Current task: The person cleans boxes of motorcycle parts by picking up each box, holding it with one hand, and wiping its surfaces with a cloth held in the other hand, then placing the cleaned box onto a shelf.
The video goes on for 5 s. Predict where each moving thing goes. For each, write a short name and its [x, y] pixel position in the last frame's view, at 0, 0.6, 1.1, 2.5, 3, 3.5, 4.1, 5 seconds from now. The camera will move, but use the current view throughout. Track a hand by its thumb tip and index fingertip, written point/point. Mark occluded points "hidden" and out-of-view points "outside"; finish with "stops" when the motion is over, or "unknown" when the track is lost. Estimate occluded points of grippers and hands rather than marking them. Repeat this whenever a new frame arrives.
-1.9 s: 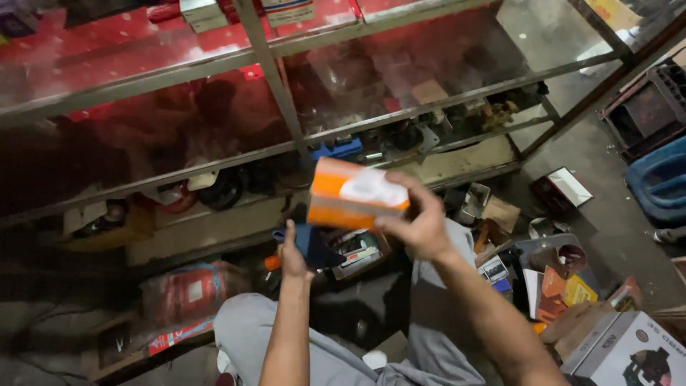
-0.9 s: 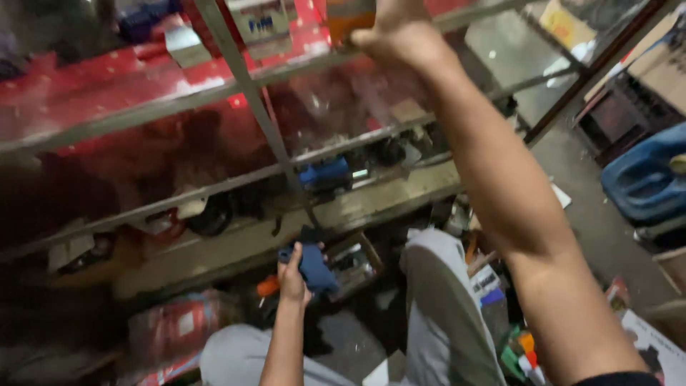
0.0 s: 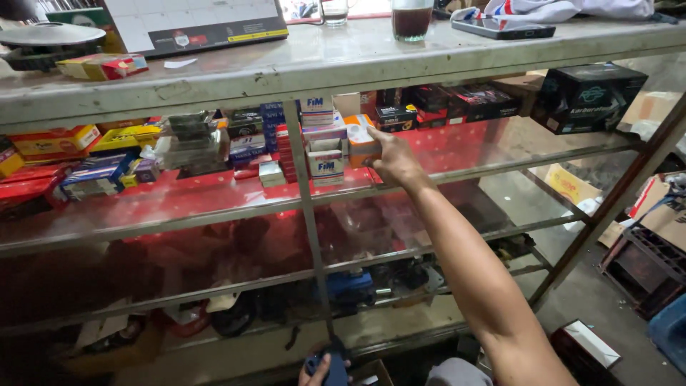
dark blue cloth: [333, 368] [331, 369] [332, 381] [366, 331] [453, 324] outside outside outside
left hand: [327, 355]/[327, 342] [326, 361]/[328, 348] [325, 364]/[325, 352] [334, 354]/[335, 314] [340, 334]/[341, 309] [343, 328]/[347, 319] [342, 341]/[342, 332] [337, 347]/[340, 343]
right hand: [366, 163]/[369, 124] [361, 162]/[364, 124] [361, 159]/[372, 122] [361, 339]/[363, 317] [460, 336]/[468, 319] outside outside outside

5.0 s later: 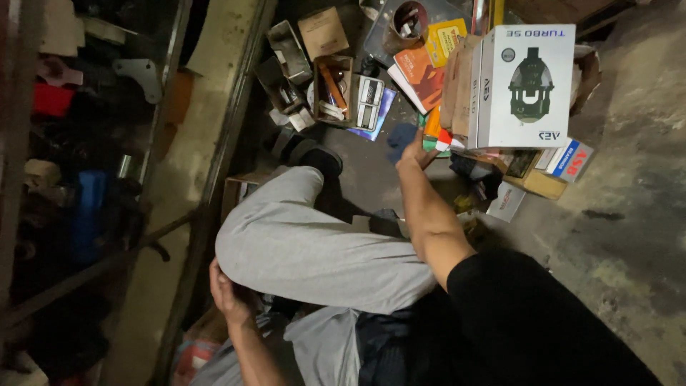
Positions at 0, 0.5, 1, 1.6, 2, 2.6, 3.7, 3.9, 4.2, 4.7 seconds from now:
dark blue cloth: [401, 139] [399, 135] [376, 154] [331, 198] [267, 287] [267, 284] [176, 290] [179, 304] [177, 302] [189, 298]
orange and green box: [431, 128] [429, 127] [399, 137] outside outside outside outside outside outside outside
left hand: [220, 274]/[224, 251] [213, 277]/[222, 249] [211, 276]/[216, 253] [232, 297]/[190, 290] [230, 311]/[128, 354] [215, 318]/[132, 338] [225, 279]/[201, 265] [226, 279]/[198, 270] [230, 282]/[196, 271] [218, 288]/[180, 287]
right hand: [421, 126]/[442, 141] [428, 127]/[419, 128] [400, 140]/[397, 136] [313, 156]/[301, 182] [209, 263]/[229, 281] [202, 262]/[227, 284] [199, 301]/[167, 290] [210, 307]/[179, 308] [207, 304]/[160, 309] [205, 302]/[163, 290]

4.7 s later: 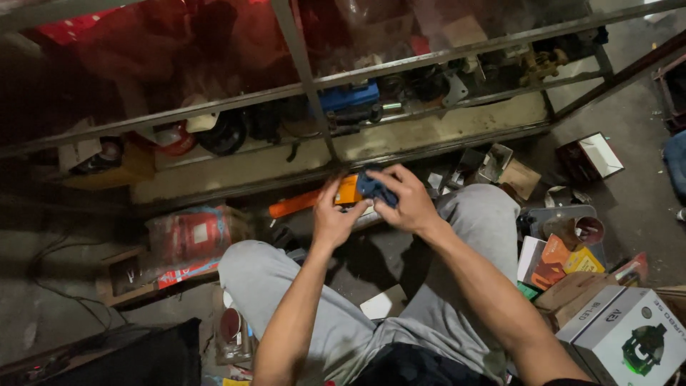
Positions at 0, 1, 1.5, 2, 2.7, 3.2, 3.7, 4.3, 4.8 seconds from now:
dark blue cloth: [375, 189] [376, 187] [391, 181] [379, 200] [382, 191] [379, 198] [383, 177] [387, 178] [375, 197]
orange and green box: [347, 190] [348, 189] [355, 190] [353, 191] [363, 204] [362, 206] [371, 216] [361, 197] [352, 192]
left hand: [366, 203]/[343, 174] [362, 201]/[341, 171] [363, 211]/[339, 172] [363, 219]/[340, 165] [364, 221]/[343, 170] [369, 231]/[350, 174] [372, 238]/[356, 177] [357, 214]/[338, 168] [345, 193]/[347, 169]
right hand: [377, 201]/[374, 168] [374, 202]/[370, 186] [384, 181]/[387, 171] [376, 209]/[376, 192] [372, 202]/[378, 188] [375, 198]/[379, 185] [379, 192]/[383, 178] [380, 194]/[381, 180] [376, 199]/[376, 186]

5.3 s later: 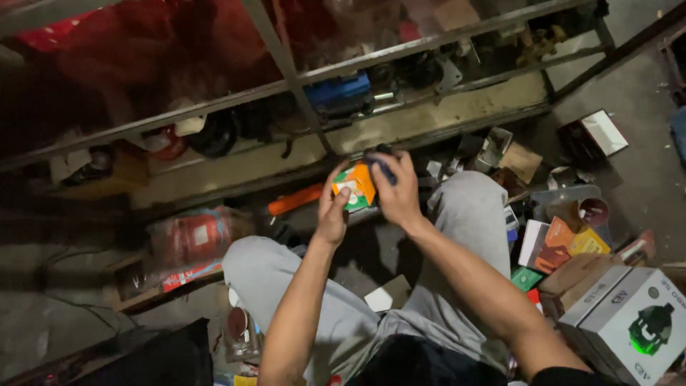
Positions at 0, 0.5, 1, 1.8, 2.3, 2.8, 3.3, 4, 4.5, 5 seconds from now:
dark blue cloth: [381, 166] [381, 168] [368, 188] [379, 177] [392, 155] [373, 186] [379, 176] [376, 183] [367, 187] [366, 202]
orange and green box: [354, 187] [356, 191] [346, 190] [352, 196] [349, 192] [344, 195] [351, 190] [350, 197] [346, 196] [340, 193]
left hand: [346, 189]/[345, 166] [352, 193]/[349, 170] [349, 196]/[343, 172] [347, 202]/[348, 172] [336, 217]/[339, 172] [342, 206]/[350, 179] [350, 202]/[353, 176] [337, 203]/[343, 175] [343, 202]/[344, 176] [335, 201]/[346, 180]
right hand: [374, 171]/[371, 159] [371, 175]/[368, 166] [367, 192]/[362, 181] [371, 179]/[374, 168] [381, 163]/[385, 152] [360, 194]/[360, 184] [373, 177]/[376, 168] [358, 213]/[364, 173] [370, 198]/[361, 182] [374, 212]/[362, 197]

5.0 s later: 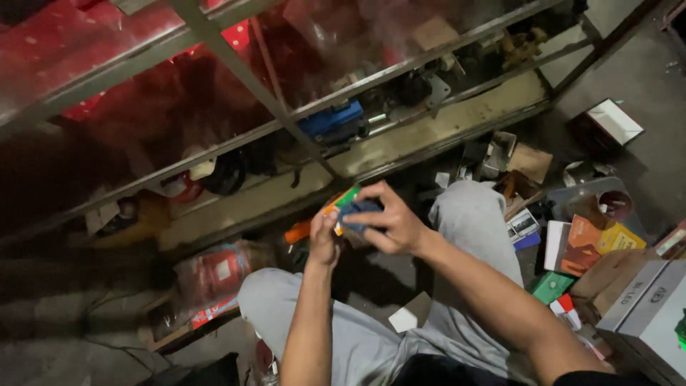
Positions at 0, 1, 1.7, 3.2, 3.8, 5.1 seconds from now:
dark blue cloth: [359, 214] [372, 197] [363, 206] [362, 192] [361, 199] [368, 187]
orange and green box: [340, 209] [346, 209] [341, 203] [337, 207] [334, 207] [354, 219]
left hand: [334, 217]/[345, 195] [334, 221]/[342, 189] [341, 216]/[346, 192] [333, 221]/[336, 191] [332, 224]/[333, 194] [355, 234]/[362, 213]
right hand: [368, 223]/[353, 210] [369, 204]/[360, 188] [359, 207]/[357, 190] [356, 191]/[358, 183] [356, 192]/[355, 184] [368, 192]/[364, 188]

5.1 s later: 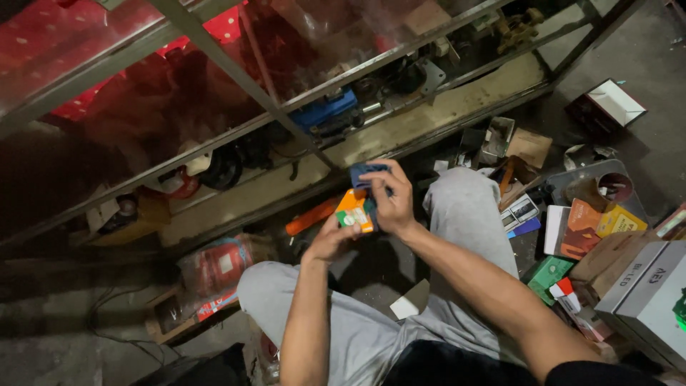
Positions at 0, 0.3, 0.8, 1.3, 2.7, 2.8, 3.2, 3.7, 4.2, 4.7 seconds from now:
dark blue cloth: [368, 179] [370, 174] [354, 201] [362, 181] [370, 222] [362, 206] [362, 187] [354, 185] [346, 191] [355, 172]
orange and green box: [355, 211] [347, 203] [332, 199] [339, 200] [350, 203] [349, 205] [345, 208] [339, 211] [334, 198] [344, 201]
left hand: [356, 227]/[362, 205] [346, 217]/[348, 190] [343, 221]/[347, 201] [346, 222]/[345, 198] [354, 232]/[327, 184] [354, 230]/[329, 186] [337, 224]/[331, 190] [328, 224]/[328, 189] [331, 211]/[326, 180] [334, 211]/[329, 177]
right hand: [367, 183]/[364, 180] [364, 180]/[366, 173] [353, 194]/[354, 180] [354, 180]/[358, 171] [358, 189]/[357, 180] [365, 186]/[359, 182] [361, 189]/[362, 182] [353, 198]/[355, 192] [352, 193]/[353, 187] [354, 175]/[355, 169]

